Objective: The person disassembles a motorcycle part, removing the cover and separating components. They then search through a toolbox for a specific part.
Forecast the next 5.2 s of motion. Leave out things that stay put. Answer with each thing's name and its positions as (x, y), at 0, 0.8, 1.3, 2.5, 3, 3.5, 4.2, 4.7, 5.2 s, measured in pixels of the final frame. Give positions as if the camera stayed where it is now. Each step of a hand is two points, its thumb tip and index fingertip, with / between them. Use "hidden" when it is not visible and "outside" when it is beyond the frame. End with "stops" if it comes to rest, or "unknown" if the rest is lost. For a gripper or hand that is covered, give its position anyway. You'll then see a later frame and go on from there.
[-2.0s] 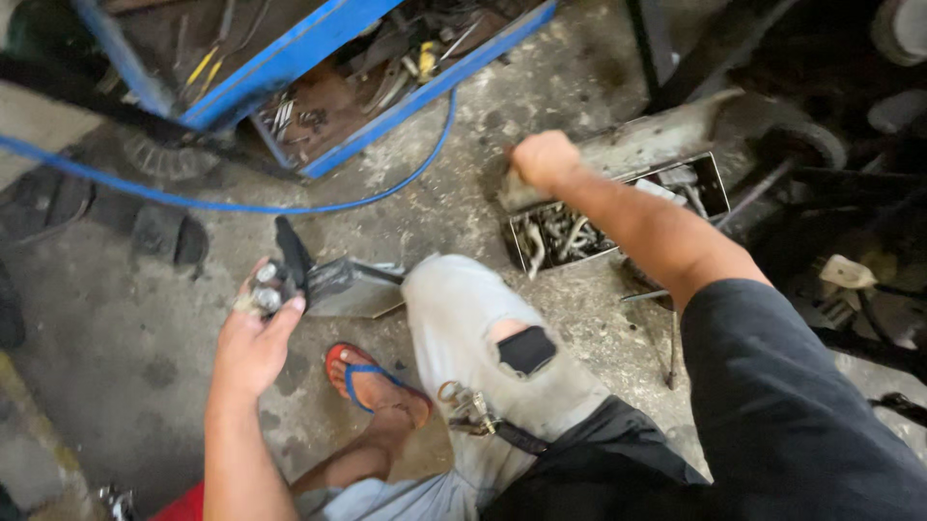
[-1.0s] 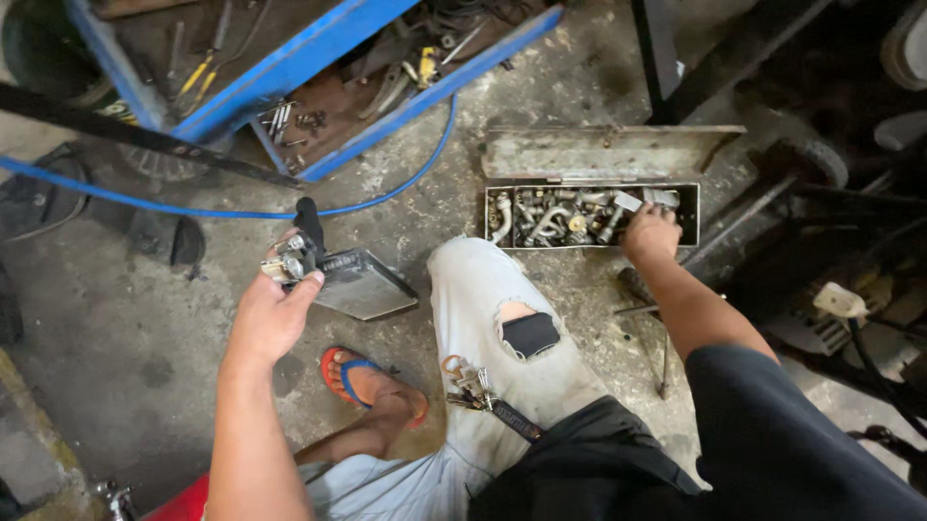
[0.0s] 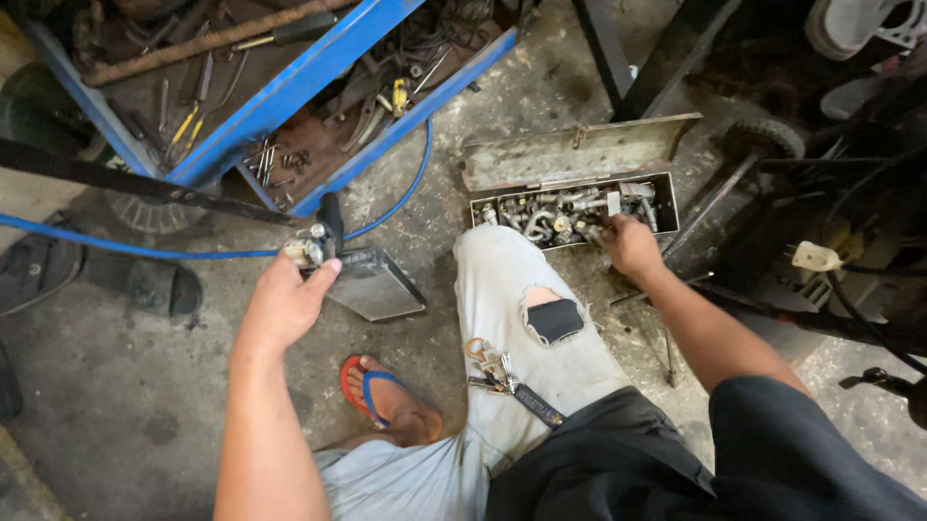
left hand: (335, 264)/(318, 249) (332, 285)/(319, 287) (335, 284)/(318, 281) (336, 277)/(318, 264) (337, 281)/(318, 270) (341, 277)/(322, 263) (336, 275)/(319, 268) (339, 275)/(322, 268) (343, 289)/(323, 261)
right hand: (606, 234)/(610, 225) (503, 255)/(499, 236) (578, 274)/(557, 250) (624, 216)/(624, 198) (621, 246)/(603, 216) (581, 238)/(561, 219) (629, 193)/(628, 181) (571, 230)/(571, 226) (568, 245)/(570, 232)

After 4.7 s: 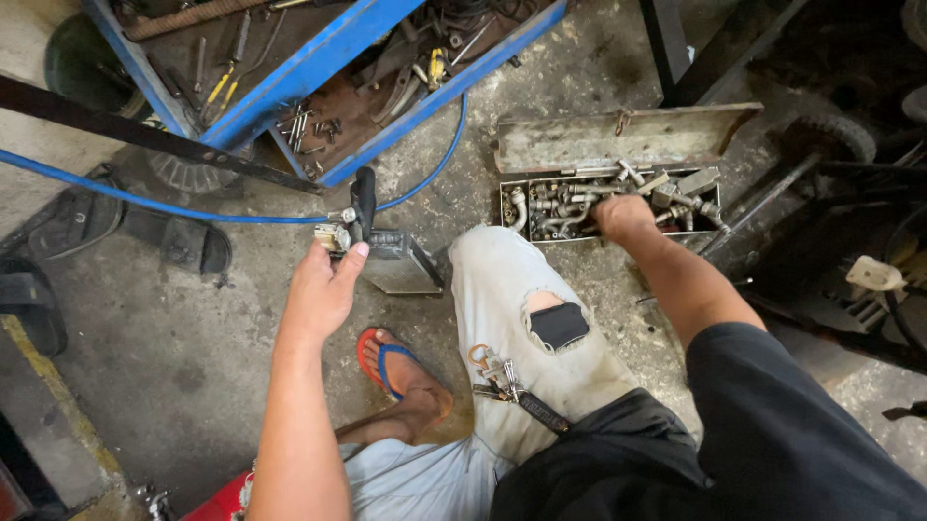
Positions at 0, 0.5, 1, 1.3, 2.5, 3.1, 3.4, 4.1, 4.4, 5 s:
left hand: (363, 249)/(347, 240) (366, 264)/(348, 233) (355, 267)/(336, 250) (356, 271)/(338, 250) (349, 278)/(334, 263) (345, 268)/(333, 251) (349, 261)/(336, 244) (354, 254)/(342, 240) stops
right hand: (604, 220)/(604, 217) (599, 236)/(603, 223) (607, 226)/(612, 220) (575, 214)/(561, 192) (550, 227)/(545, 209) (639, 187)/(641, 193) (550, 263)/(550, 233) (648, 187)/(690, 164) (612, 222)/(632, 198) (616, 231)/(613, 208)

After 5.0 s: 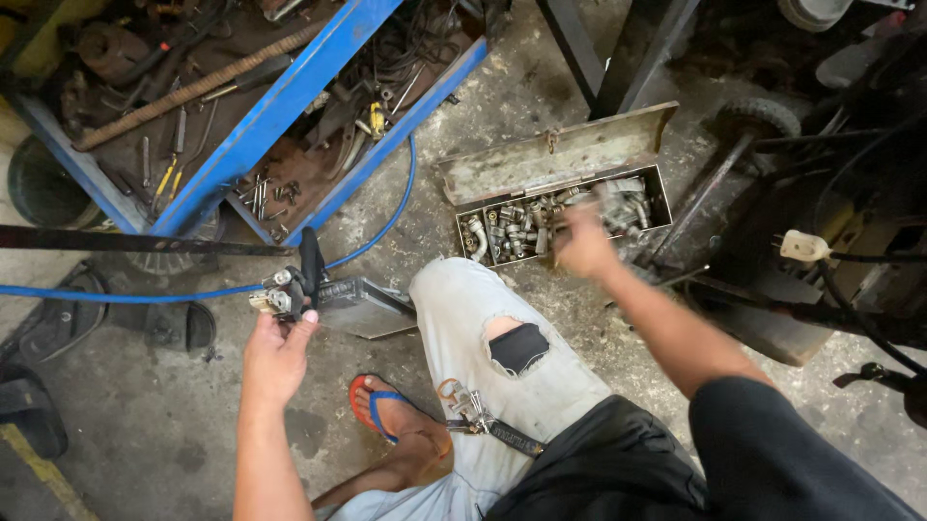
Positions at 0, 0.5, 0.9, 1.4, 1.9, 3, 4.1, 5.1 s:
aluminium evaporator core with black pipes: (342, 298) (340, 299) (342, 296) (341, 300) (343, 301) (346, 301) (341, 318) (329, 334)
silver hose fitting with flange block: hidden hidden hidden hidden hidden hidden (428, 208) (340, 279)
left hand: (313, 316)/(301, 299) (311, 316)/(298, 298) (313, 312)/(302, 297) (312, 317)/(299, 301) (315, 318)/(302, 301) (316, 314)/(305, 300) (329, 308)/(307, 280) (332, 325)/(310, 291)
right hand: (569, 243)/(563, 222) (610, 214)/(647, 185) (526, 249)/(537, 214) (634, 191)/(632, 183) (591, 219)/(581, 210) (590, 221)/(594, 208) (431, 222)/(424, 158) (336, 291)/(335, 269)

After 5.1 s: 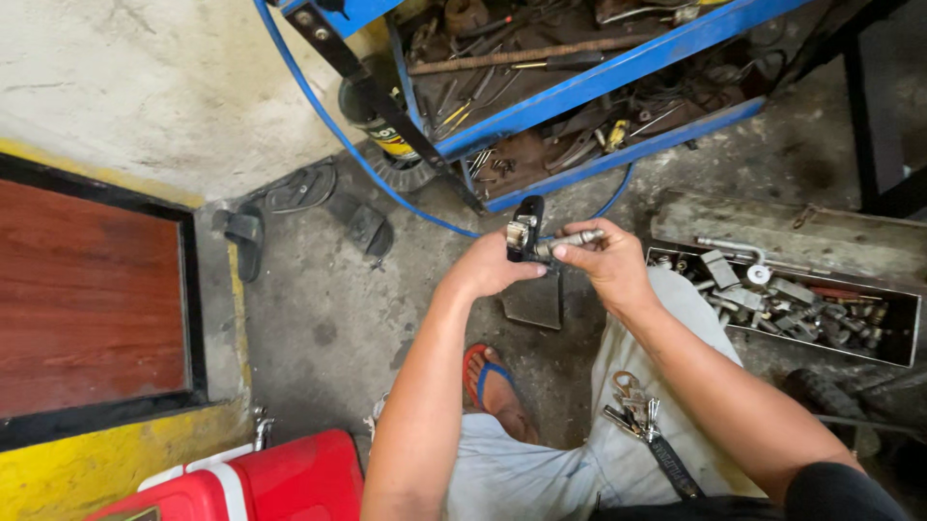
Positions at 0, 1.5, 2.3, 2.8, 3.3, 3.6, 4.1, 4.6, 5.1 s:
aluminium evaporator core with black pipes: (532, 282) (525, 297) (519, 296) (532, 283) (534, 271) (533, 271) (529, 266) (524, 266) (520, 266)
silver hose fitting with flange block: (568, 242) (547, 257) (537, 253) (517, 250) (501, 260) (486, 267) (479, 265) (470, 265) (465, 259)
left hand: (542, 275)/(532, 242) (537, 281)/(529, 241) (525, 274)/(518, 249) (523, 260)/(505, 228) (503, 260)/(491, 240) (491, 266)/(486, 243) (483, 263)/(478, 243) (473, 262)/(470, 243) (469, 256)/(465, 243)
right hand: (560, 249)/(566, 232) (539, 265)/(553, 254) (529, 261)/(541, 251) (571, 241)/(566, 238) (804, 282)/(812, 288) (716, 294)/(787, 284) (723, 308)/(756, 301) (805, 298)/(818, 300) (716, 353)/(724, 344)

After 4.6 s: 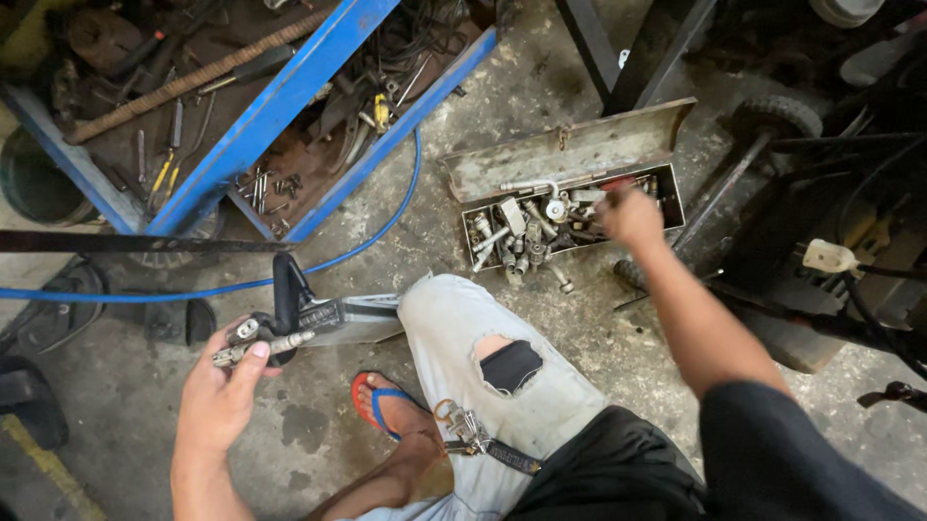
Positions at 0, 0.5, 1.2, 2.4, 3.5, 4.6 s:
aluminium evaporator core with black pipes: (327, 316) (324, 316) (328, 323) (310, 342) (313, 333) (330, 325)
silver hose fitting with flange block: (262, 349) (253, 345) (253, 357) (214, 420) (203, 388) (240, 368)
left hand: (260, 347)/(253, 321) (252, 344)/(248, 324) (249, 354)/(247, 332) (213, 419)/(223, 392) (202, 392)/(213, 372) (240, 374)/(248, 354)
right hand: (597, 207)/(608, 202) (552, 288)/(556, 276) (602, 232)/(609, 219) (579, 230)/(605, 184) (599, 199)/(604, 191) (589, 206)/(593, 203)

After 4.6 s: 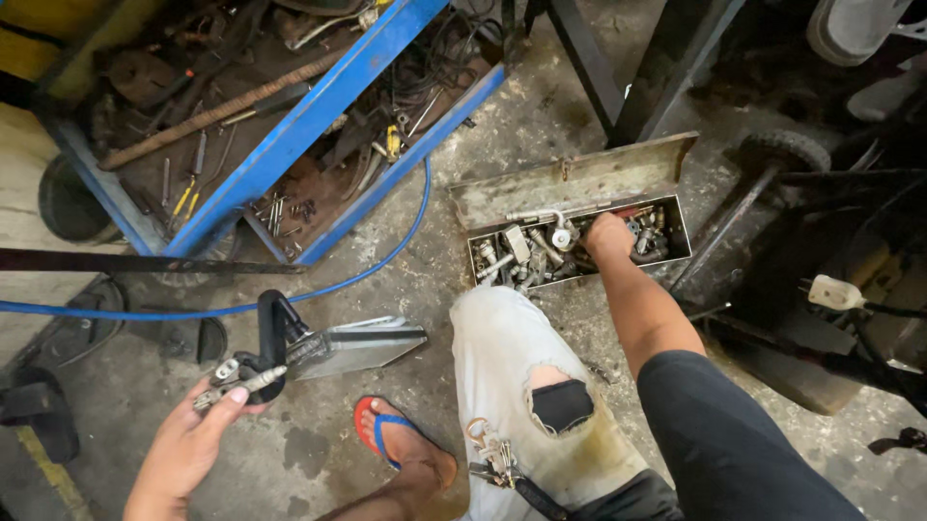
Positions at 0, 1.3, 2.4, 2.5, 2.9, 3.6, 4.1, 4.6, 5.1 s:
aluminium evaporator core with black pipes: (330, 347) (349, 352) (348, 383) (357, 376) (357, 363) (369, 333) (364, 331) stops
silver hose fitting with flange block: (240, 388) (315, 317) (262, 330) (281, 309) (296, 315) (271, 314) (260, 320) (257, 311) (251, 320)
short straight metal fitting: hidden hidden hidden hidden hidden hidden hidden (631, 222) (584, 335)
left hand: (240, 393)/(250, 373) (314, 325)/(308, 321) (247, 331)/(240, 312) (268, 314)/(257, 298) (289, 316)/(276, 293) (266, 313)/(259, 294) (254, 320)/(247, 300) (252, 314)/(247, 291) (247, 323)/(244, 302)
right hand: (594, 235)/(599, 232) (590, 223)/(598, 223) (564, 220)/(561, 215) (561, 200)/(565, 197) (617, 229)/(614, 227) (535, 320)/(508, 315) (586, 240)/(577, 216) (625, 248)/(632, 236) (577, 247)/(588, 217)

